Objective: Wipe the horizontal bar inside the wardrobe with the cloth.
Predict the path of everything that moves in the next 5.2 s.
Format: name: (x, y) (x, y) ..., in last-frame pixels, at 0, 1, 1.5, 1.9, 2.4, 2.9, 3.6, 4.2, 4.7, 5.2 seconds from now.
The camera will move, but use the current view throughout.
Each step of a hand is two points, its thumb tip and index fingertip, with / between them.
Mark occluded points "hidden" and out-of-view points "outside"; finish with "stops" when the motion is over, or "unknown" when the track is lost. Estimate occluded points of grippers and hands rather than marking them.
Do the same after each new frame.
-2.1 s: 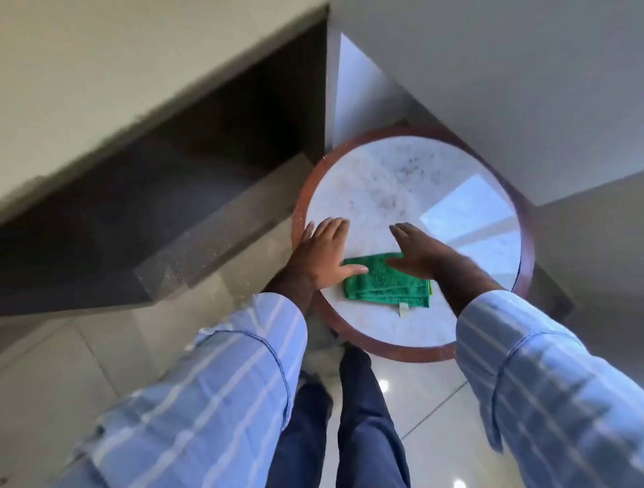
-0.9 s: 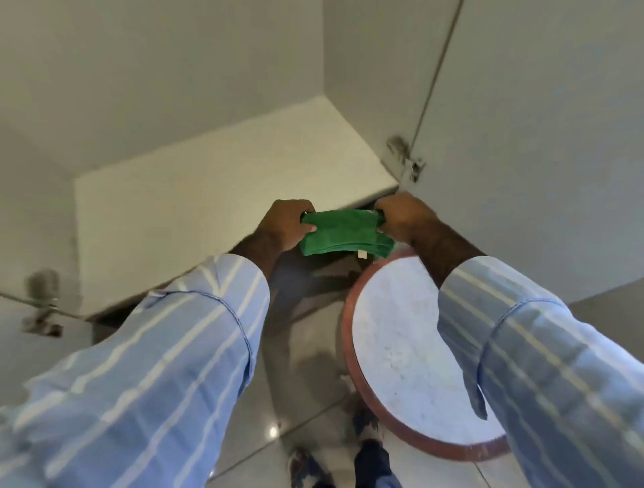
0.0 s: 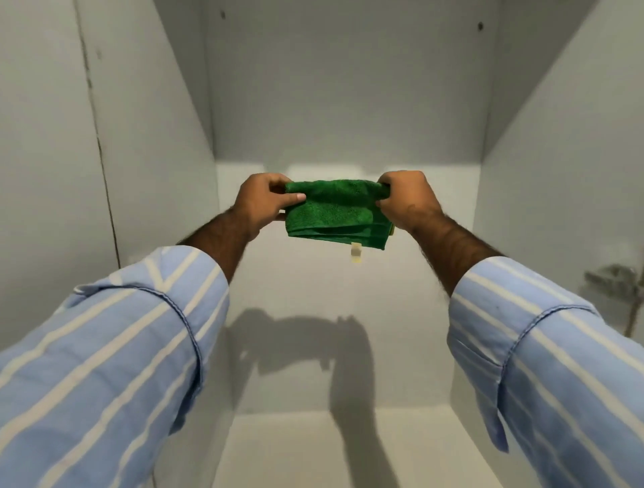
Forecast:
folded green cloth: (338, 211) outside outside outside outside outside outside outside outside outside
left hand: (302, 200)/(297, 194) outside outside outside outside outside outside outside outside outside
right hand: (388, 201)/(378, 192) outside outside outside outside outside outside outside outside outside

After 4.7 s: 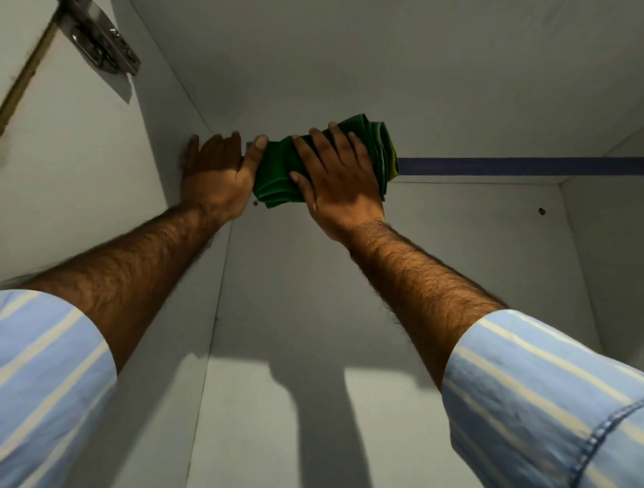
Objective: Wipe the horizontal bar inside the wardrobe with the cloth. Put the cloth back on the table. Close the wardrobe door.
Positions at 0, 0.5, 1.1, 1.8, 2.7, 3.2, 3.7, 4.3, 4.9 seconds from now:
folded green cloth: (322, 164) (430, 166) (456, 164) (499, 251) hidden hidden hidden hidden hidden
left hand: (260, 143)/(233, 140) (368, 154)/(332, 142) (422, 136)/(405, 137) (381, 225)/(382, 246) unknown
right hand: (298, 170)/(304, 134) (407, 174)/(412, 134) (481, 161)/(507, 97) (505, 237)/(510, 250) unknown

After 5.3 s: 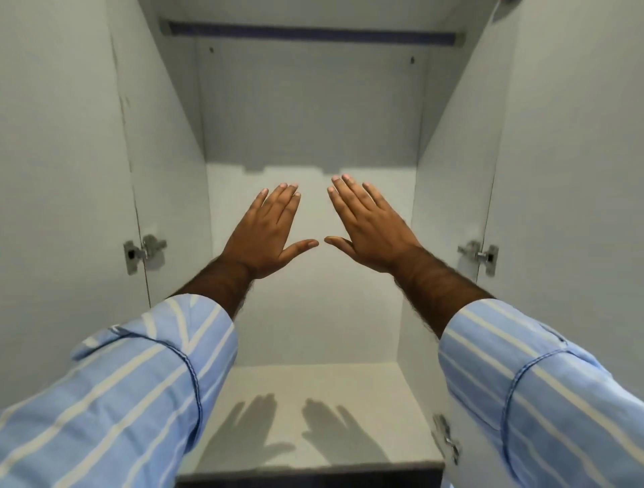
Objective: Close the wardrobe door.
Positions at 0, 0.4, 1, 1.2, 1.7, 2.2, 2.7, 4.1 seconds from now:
wardrobe door with keyhole lock: (574, 221) (574, 221) (574, 221) (574, 221) (606, 257) (507, 203) (426, 177) (421, 178)
left hand: (314, 240)/(297, 194) (305, 138)/(281, 69) outside outside outside (631, 98)/outside (390, 134)/(383, 69) (354, 137)/(341, 92)
right hand: (324, 233)/(335, 184) (338, 136)/(362, 65) outside outside outside (460, 233)/(562, 163) (338, 221)/(386, 177) (344, 206)/(365, 173)

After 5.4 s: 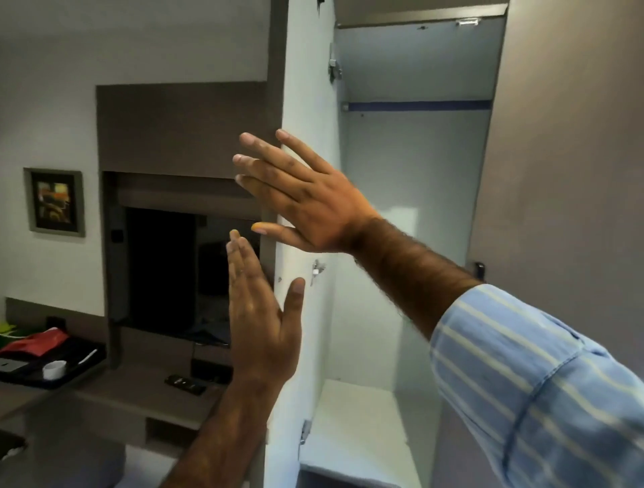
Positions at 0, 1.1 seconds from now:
wardrobe door without lock: (297, 262) (383, 223)
left hand: (296, 277)/(245, 239) (452, 228)/(436, 195)
right hand: (250, 214)/(246, 163) (516, 243)/(544, 215)

